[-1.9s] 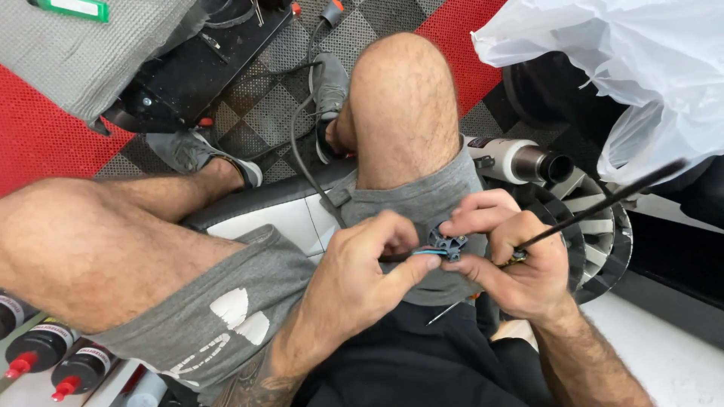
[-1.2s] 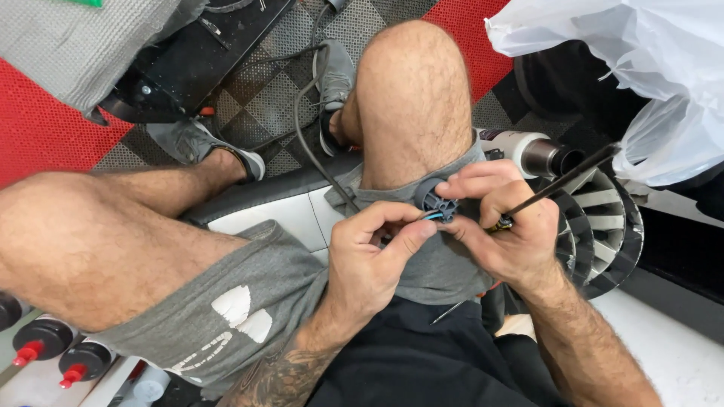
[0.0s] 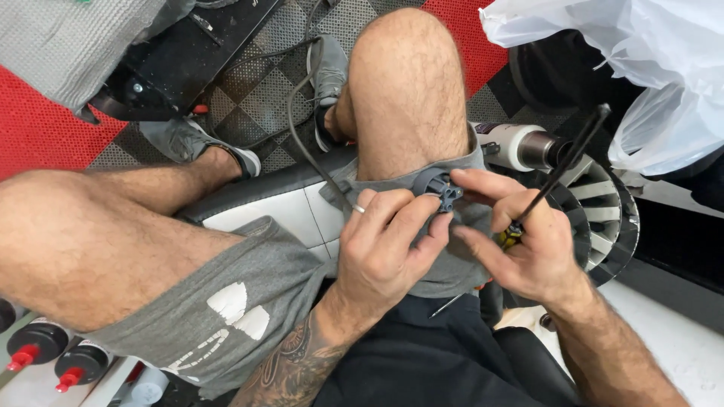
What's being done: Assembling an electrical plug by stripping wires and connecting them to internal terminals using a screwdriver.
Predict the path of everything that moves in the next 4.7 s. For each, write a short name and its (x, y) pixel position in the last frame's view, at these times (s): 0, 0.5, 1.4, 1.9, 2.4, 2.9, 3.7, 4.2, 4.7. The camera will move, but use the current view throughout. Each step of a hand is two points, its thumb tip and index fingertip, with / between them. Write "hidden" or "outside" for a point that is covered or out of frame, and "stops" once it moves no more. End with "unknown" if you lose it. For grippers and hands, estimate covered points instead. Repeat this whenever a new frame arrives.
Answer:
gray plug insert with terminals: (438, 188) (442, 189) (449, 188) (444, 190) (449, 188) (445, 186) (448, 183) (444, 178) (443, 174)
long black-shaft screwdriver with yellow handle: (551, 183) (591, 279) (587, 294) (583, 307) hidden hidden (585, 272) (570, 285) (583, 273)
dark gray power cable: (313, 163) (311, 164) (310, 175) (297, 180) stops
left hand: (444, 208)/(435, 202) (428, 210)/(432, 203) (433, 205)/(440, 212) (428, 206)/(433, 225) (430, 206)/(434, 227) (428, 203)/(434, 224) (432, 199)/(438, 218) (433, 197)/(441, 214) (433, 194)/(440, 209)
right hand: (458, 232)/(499, 231) (664, 393)/(636, 333) unknown

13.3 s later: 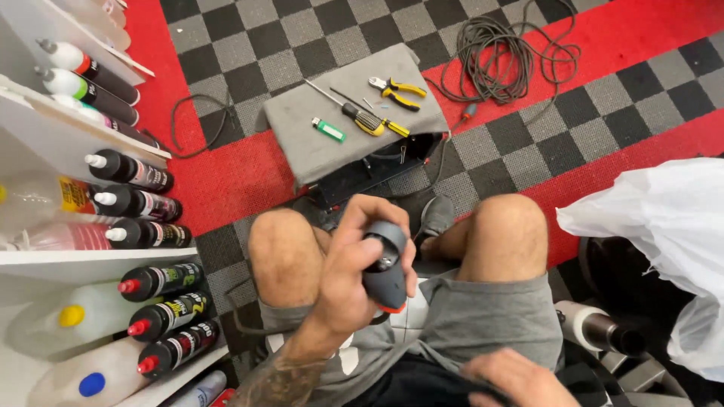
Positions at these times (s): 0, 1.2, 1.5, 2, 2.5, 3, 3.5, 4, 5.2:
gray plug insert with terminals: (385, 241) (462, 319) (467, 321) (466, 318) (467, 320) (474, 341) (467, 350) (468, 344) (454, 299)
gray plug housing with orange collar: (386, 287) (372, 349) (385, 348) (393, 342) (403, 348) (407, 350) (415, 349) (414, 340) (405, 340)
dark gray power cable: (243, 328) (265, 337) (278, 330) (301, 324) (299, 324) (297, 327) (299, 327) (303, 324) (303, 332)
left hand: (380, 251)/(394, 229) (378, 367)/(386, 308) (392, 370)/(396, 321) (402, 367)/(401, 320) (414, 367)/(407, 322) (407, 376)/(414, 320) (412, 365)/(417, 319) (418, 363)/(418, 311) (418, 373)/(411, 313)
right hand: (471, 385)/(465, 357) (470, 348)/(466, 296) (479, 352)/(471, 297) (483, 351)/(469, 297) (479, 342)/(475, 299) (488, 356)/(483, 325) (484, 366)/(477, 335) (479, 374)/(475, 330) (469, 312)/(452, 281)

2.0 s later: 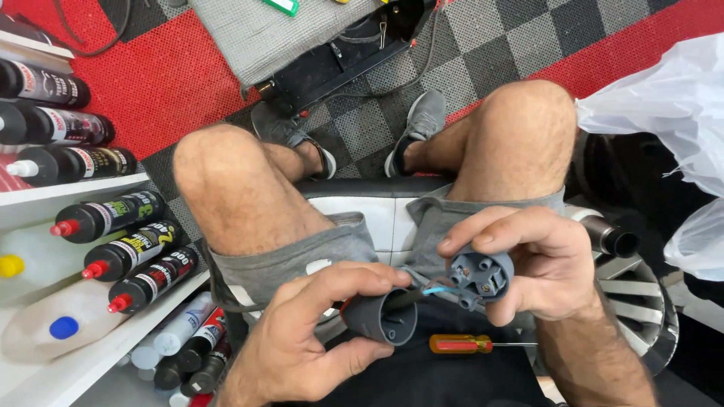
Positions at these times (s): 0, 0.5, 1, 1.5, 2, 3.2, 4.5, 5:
gray plug insert with terminals: (480, 275) (478, 271) (489, 304) (478, 311) (479, 304) (463, 245) (463, 329) (466, 336)
gray plug housing with orange collar: (379, 317) (394, 326) (399, 326) (411, 325) (409, 315) (395, 299) (394, 311) (407, 322)
left hand: (393, 347)/(389, 286) (409, 345)/(399, 294) (400, 353)/(409, 289) (406, 339)/(414, 289) (415, 340)/(414, 278) (414, 342)/(402, 261) (413, 342)/(392, 282) (429, 351)/(402, 306)
right hand: (502, 319)/(485, 244) (493, 299)/(490, 243) (507, 321)/(505, 286) (499, 330)/(493, 294) (492, 340)/(491, 288) (487, 269)/(457, 217) (452, 375)/(469, 285) (459, 386)/(468, 287)

